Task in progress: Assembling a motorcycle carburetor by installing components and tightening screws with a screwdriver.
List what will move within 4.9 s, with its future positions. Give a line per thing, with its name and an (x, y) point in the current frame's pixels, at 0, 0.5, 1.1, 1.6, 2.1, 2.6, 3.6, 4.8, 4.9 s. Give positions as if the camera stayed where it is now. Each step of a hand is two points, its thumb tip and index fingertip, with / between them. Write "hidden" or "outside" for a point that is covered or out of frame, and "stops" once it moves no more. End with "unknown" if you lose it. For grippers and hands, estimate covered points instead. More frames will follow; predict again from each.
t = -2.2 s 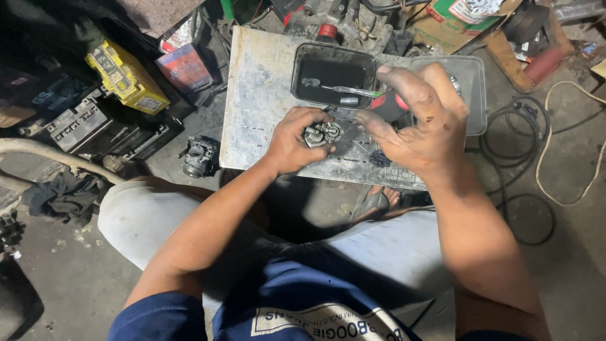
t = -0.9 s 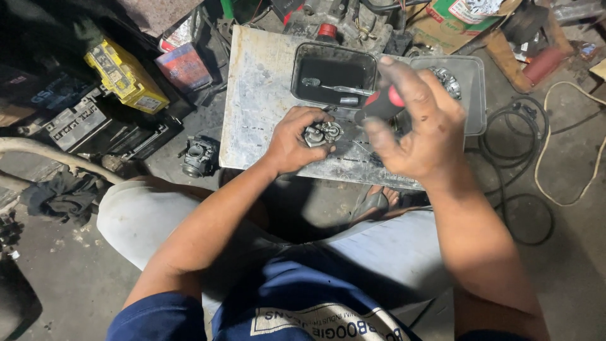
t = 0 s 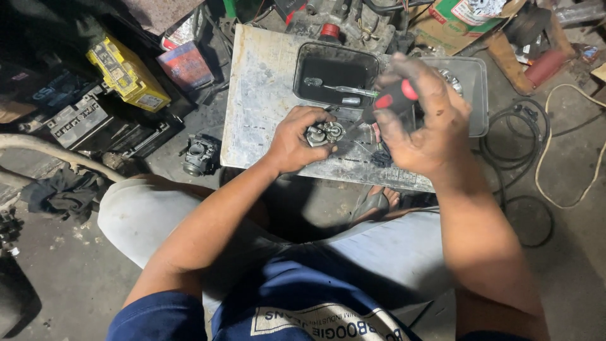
red and black screwdriver: (386, 103) (386, 105) (383, 113) (386, 108) (384, 115) stops
right hand: (376, 107)/(399, 57) (386, 111)/(399, 58) (361, 113)/(384, 74) (385, 120)/(393, 65) (351, 125)/(383, 79) (370, 120)/(380, 81) (392, 125)/(383, 71) (362, 121)/(374, 77) (364, 124)/(376, 75)

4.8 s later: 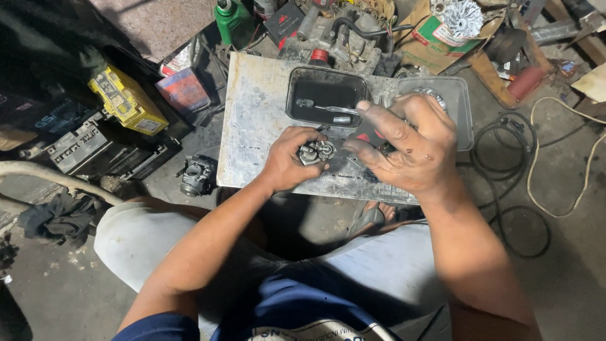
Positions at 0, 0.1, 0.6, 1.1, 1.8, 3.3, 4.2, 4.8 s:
right hand: (348, 139)/(357, 99) (351, 142)/(359, 97) (349, 142)/(359, 98) (365, 144)/(363, 87) (355, 141)/(357, 98) (352, 135)/(365, 86) (368, 135)/(366, 85) (365, 136)/(363, 88)

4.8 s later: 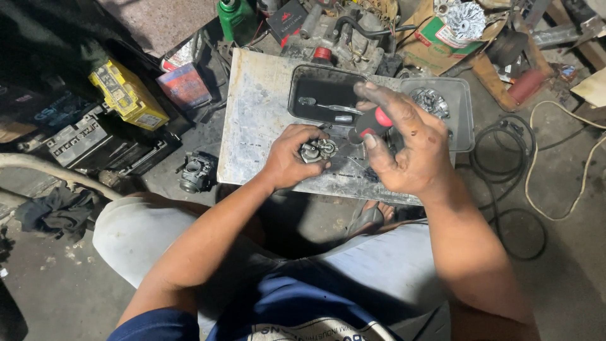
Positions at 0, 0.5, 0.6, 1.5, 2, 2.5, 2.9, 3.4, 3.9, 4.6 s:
right hand: (370, 137)/(369, 88) (350, 134)/(367, 97) (350, 136)/(369, 90) (353, 141)/(360, 95) (358, 142)/(362, 96) (356, 146)/(364, 95) (357, 140)/(369, 93) (358, 140)/(370, 101) (365, 142)/(376, 97) (358, 139)/(373, 99)

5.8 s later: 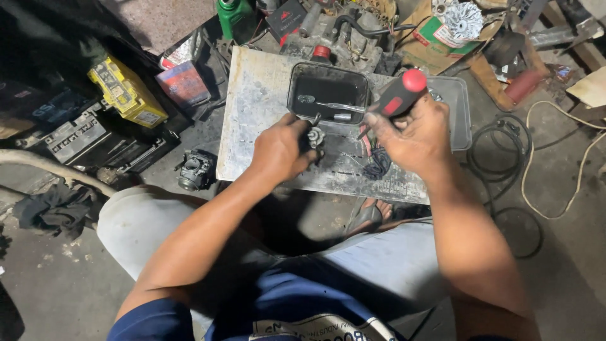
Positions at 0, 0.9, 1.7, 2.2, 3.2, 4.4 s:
metal carburetor body: (311, 138) (319, 115) (306, 146) (300, 151) (308, 146) (309, 150)
red and black screwdriver: hidden (370, 100) (300, 129) (270, 135) (318, 130) (318, 124)
left hand: (313, 156)/(307, 129) (297, 119)/(300, 106) (306, 153)/(300, 121) (315, 171)/(310, 121) (309, 174)/(306, 130) (302, 175)/(308, 134)
right hand: (372, 117)/(379, 106) (356, 112)/(366, 119) (324, 153)/(332, 131) (335, 150)/(335, 126) (349, 151)/(348, 138) (349, 151)/(350, 137)

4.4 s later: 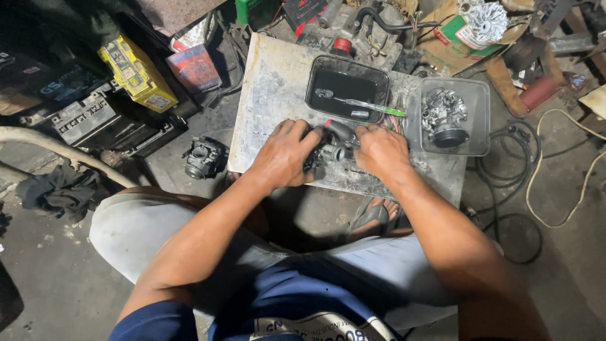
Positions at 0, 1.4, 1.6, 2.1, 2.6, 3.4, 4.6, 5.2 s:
red and black screwdriver: (343, 133) (330, 141) stops
small metal cylindrical throttle slide: (360, 114) (360, 114) (359, 116) (356, 117) (347, 101) (350, 99) (362, 87) (363, 84)
left hand: (308, 174)/(319, 133) (324, 157)/(334, 119) (324, 159)/(336, 120) (327, 155)/(335, 114) (329, 129)/(336, 92) (337, 102)/(334, 90) (356, 97)/(354, 92) (356, 102)/(361, 85)
right hand: (358, 152)/(360, 138) (373, 120)/(375, 117) (369, 120)/(375, 118) (361, 119)/(364, 115) (360, 115)/(363, 113) (350, 116)/(358, 106) (360, 96)/(365, 78) (369, 107)/(379, 70)

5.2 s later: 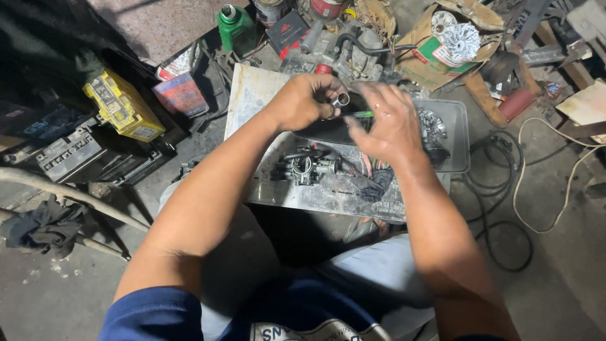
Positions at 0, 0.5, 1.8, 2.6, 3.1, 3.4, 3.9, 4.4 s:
clear and green toothbrush: (358, 115) hidden (368, 111) (368, 119) (363, 116) (365, 120) (364, 120) (387, 112)
small metal cylindrical throttle slide: (342, 99) (339, 94) (329, 106) (332, 112) (337, 107) (336, 108) (337, 105) (334, 98)
left hand: (337, 116)/(341, 100) (337, 110)/(342, 90) (326, 116)/(331, 104) (323, 119)/(335, 100) (323, 110)/(330, 98) (328, 100)/(330, 92) (331, 97)/(331, 90) (325, 111)/(336, 91)
right hand: (349, 120)/(355, 85) (349, 122)/(352, 114) (383, 118)/(392, 107) (375, 125)/(383, 113) (370, 120)/(380, 106) (370, 122)/(381, 118) (373, 118)/(371, 140) (399, 117)/(408, 127)

